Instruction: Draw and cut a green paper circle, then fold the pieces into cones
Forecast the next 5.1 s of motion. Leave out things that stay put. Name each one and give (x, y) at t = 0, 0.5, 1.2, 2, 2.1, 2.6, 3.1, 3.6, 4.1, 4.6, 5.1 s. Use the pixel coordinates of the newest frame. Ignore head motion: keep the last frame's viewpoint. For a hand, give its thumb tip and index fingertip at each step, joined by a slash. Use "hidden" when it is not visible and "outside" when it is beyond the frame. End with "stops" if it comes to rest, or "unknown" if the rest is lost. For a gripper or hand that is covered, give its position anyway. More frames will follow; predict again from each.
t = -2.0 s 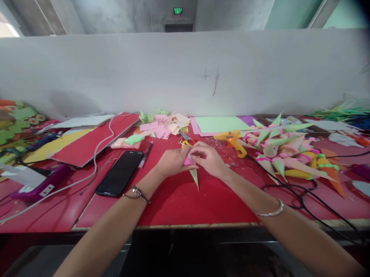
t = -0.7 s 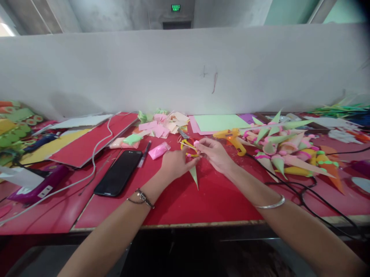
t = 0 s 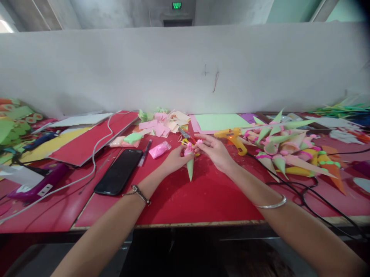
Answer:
green paper cone with pink top: (190, 162) (183, 152) (184, 149) (181, 153) (181, 152) (181, 152) (182, 153) (182, 153) (183, 152) (186, 152) (190, 153)
left hand: (195, 154)/(193, 151) (190, 149)/(190, 148) (190, 149)/(188, 147) (189, 150)/(189, 149) (189, 149)/(189, 149) (188, 149)/(188, 148) (187, 148)/(188, 148) (186, 147)/(189, 148) (181, 143)/(188, 146) (186, 143)/(191, 145) (189, 142)/(193, 145)
right hand: (197, 143)/(195, 137) (199, 142)/(196, 141) (199, 142)/(194, 141) (198, 144)/(196, 143) (196, 145)/(198, 146) (199, 141)/(194, 143) (200, 139)/(194, 147) (198, 143)/(195, 148) (197, 144)/(198, 144) (194, 146)/(194, 143) (193, 147)/(193, 147)

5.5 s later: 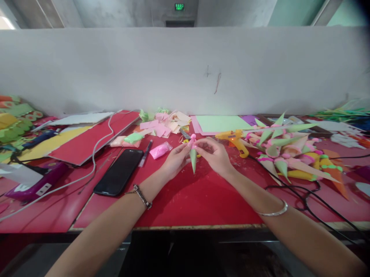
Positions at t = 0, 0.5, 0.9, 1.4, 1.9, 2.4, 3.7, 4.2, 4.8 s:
green paper cone with pink top: (193, 154) (194, 155) (194, 156) (194, 156) (193, 161) (194, 168) stops
small bag of pink clay: (161, 150) (161, 150) (161, 150) (161, 150) (161, 150) (166, 147) (187, 157) (189, 159) (182, 152)
thin wooden stick: hidden hidden hidden hidden hidden hidden hidden (225, 163) (194, 145)
left hand: (192, 145)/(195, 145) (194, 146)/(195, 145) (195, 147)/(196, 147) (194, 147)/(196, 147) (195, 153)/(194, 151) (173, 151)/(167, 142) (196, 163)/(192, 147) (199, 164)/(195, 149) (189, 156)/(184, 141)
right hand: (196, 147)/(195, 146) (197, 147)/(196, 144) (195, 147)/(197, 145) (195, 147)/(196, 145) (197, 146)/(197, 144) (197, 148)/(199, 145) (190, 156)/(185, 153) (190, 156)/(189, 158) (206, 138)/(200, 142)

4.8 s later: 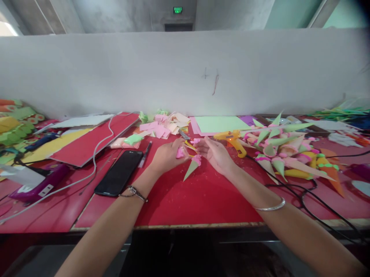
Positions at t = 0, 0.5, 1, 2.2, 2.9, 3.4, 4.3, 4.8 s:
green paper cone with pink top: (193, 166) (193, 166) (193, 166) (197, 161) (186, 151) (183, 153) (187, 156) (187, 157)
small bag of pink clay: (180, 152) (177, 149) (173, 147) (162, 155) stops
thin wooden stick: (192, 145) (192, 146) (192, 146) (196, 150) (204, 155) hidden hidden hidden
left hand: (187, 157)/(183, 142) (183, 151)/(178, 140) (179, 151)/(170, 139) (202, 172)/(199, 158) (186, 149)/(191, 151) (186, 141)/(195, 149) (189, 144)/(195, 147) (192, 144)/(198, 148)
right hand: (203, 138)/(198, 143) (198, 146)/(199, 141) (198, 146)/(199, 143) (201, 141)/(200, 139) (201, 141)/(202, 141) (194, 147)/(191, 145) (192, 150)/(190, 149) (192, 149)/(192, 148)

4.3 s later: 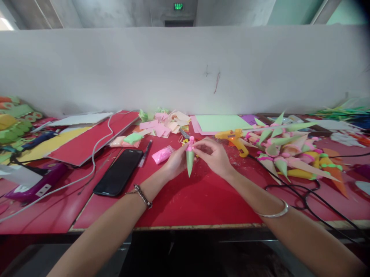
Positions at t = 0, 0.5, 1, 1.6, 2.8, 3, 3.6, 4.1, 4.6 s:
green paper cone with pink top: (190, 156) (191, 156) (191, 156) (189, 155) (191, 158) (195, 165) (185, 152) (178, 145) (176, 142)
left hand: (190, 143)/(197, 146) (194, 143)/(200, 148) (194, 146)/(198, 149) (191, 146)/(196, 145) (202, 166)/(200, 150) (204, 171)/(203, 164) (197, 155)/(194, 156) (188, 147)/(183, 145) (184, 144)/(180, 139)
right hand: (194, 150)/(192, 148) (194, 149)/(194, 148) (193, 148)/(190, 144) (196, 144)/(193, 144) (191, 165)/(190, 167) (192, 165)/(193, 166) (186, 167)/(182, 166) (185, 163)/(185, 166) (185, 159)/(186, 168)

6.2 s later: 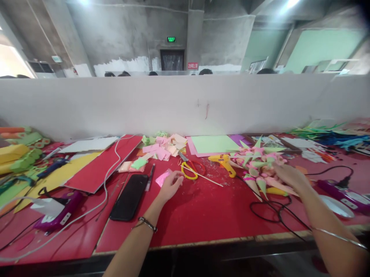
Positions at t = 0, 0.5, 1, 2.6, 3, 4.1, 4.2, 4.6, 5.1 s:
left hand: (182, 177)/(185, 176) (181, 185)/(185, 185) (165, 179)/(169, 170) (201, 154)/(201, 150) (201, 153)/(200, 150) (201, 153)/(200, 150) (202, 153)/(200, 150) (201, 153)/(199, 151) (205, 154)/(200, 150)
right hand: (271, 162)/(277, 176) (252, 157)/(248, 163) (230, 172)/(230, 162) (232, 172)/(235, 172) stops

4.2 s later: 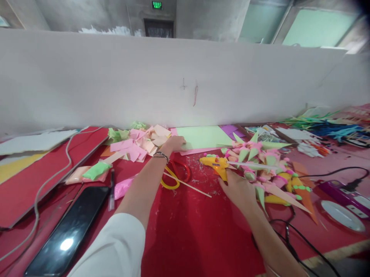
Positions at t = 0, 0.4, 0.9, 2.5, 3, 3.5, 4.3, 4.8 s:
stack of green and pink paper sheets: (202, 138) (202, 138) (202, 138) (202, 138) (206, 137) (165, 119) (118, 218) (113, 268)
left hand: (187, 151)/(185, 146) (186, 150)/(184, 148) (190, 151)/(185, 146) (187, 143)/(182, 141) (186, 140)/(183, 138) (154, 111)/(159, 112) (134, 232)/(145, 246) outside
right hand: (222, 178)/(227, 176) (222, 178)/(226, 176) (222, 179)/(227, 177) (225, 181)/(229, 181) (225, 180)/(228, 179) (224, 179)/(228, 179) (136, 259)/(143, 198) outside/(126, 250)

